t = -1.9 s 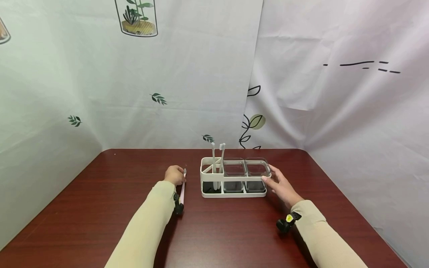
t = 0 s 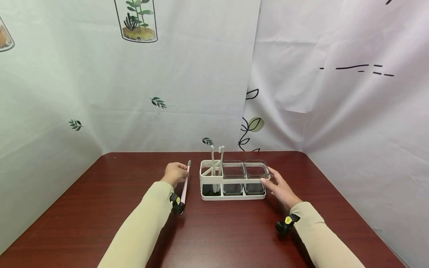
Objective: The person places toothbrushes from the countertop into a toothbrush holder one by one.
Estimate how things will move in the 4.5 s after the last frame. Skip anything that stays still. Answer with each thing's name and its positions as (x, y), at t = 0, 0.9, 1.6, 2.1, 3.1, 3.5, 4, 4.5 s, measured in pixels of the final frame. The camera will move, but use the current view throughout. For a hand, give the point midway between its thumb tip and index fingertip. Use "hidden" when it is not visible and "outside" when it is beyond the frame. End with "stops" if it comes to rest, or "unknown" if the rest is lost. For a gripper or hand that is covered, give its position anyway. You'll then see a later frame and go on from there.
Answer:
pink toothbrush: (185, 185) (185, 179) (186, 169) (191, 162) (197, 152) (202, 151) (209, 153) (211, 158)
left hand: (184, 174) (180, 162) (178, 152) (181, 146) (184, 139) (191, 139) (200, 142) (204, 146)

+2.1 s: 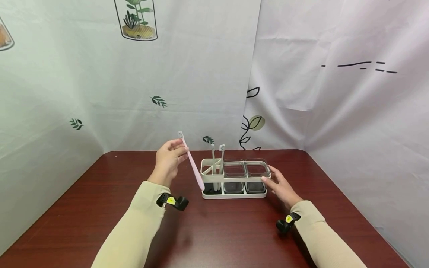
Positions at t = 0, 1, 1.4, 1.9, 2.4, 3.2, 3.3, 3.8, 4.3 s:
pink toothbrush: (192, 161) (198, 150) (203, 150) (209, 152) (212, 157) (214, 164) (214, 165) (216, 168) (215, 171)
left hand: (181, 145) (184, 138) (191, 138) (200, 141) (204, 145) (208, 153) (209, 154) (212, 158) (210, 161)

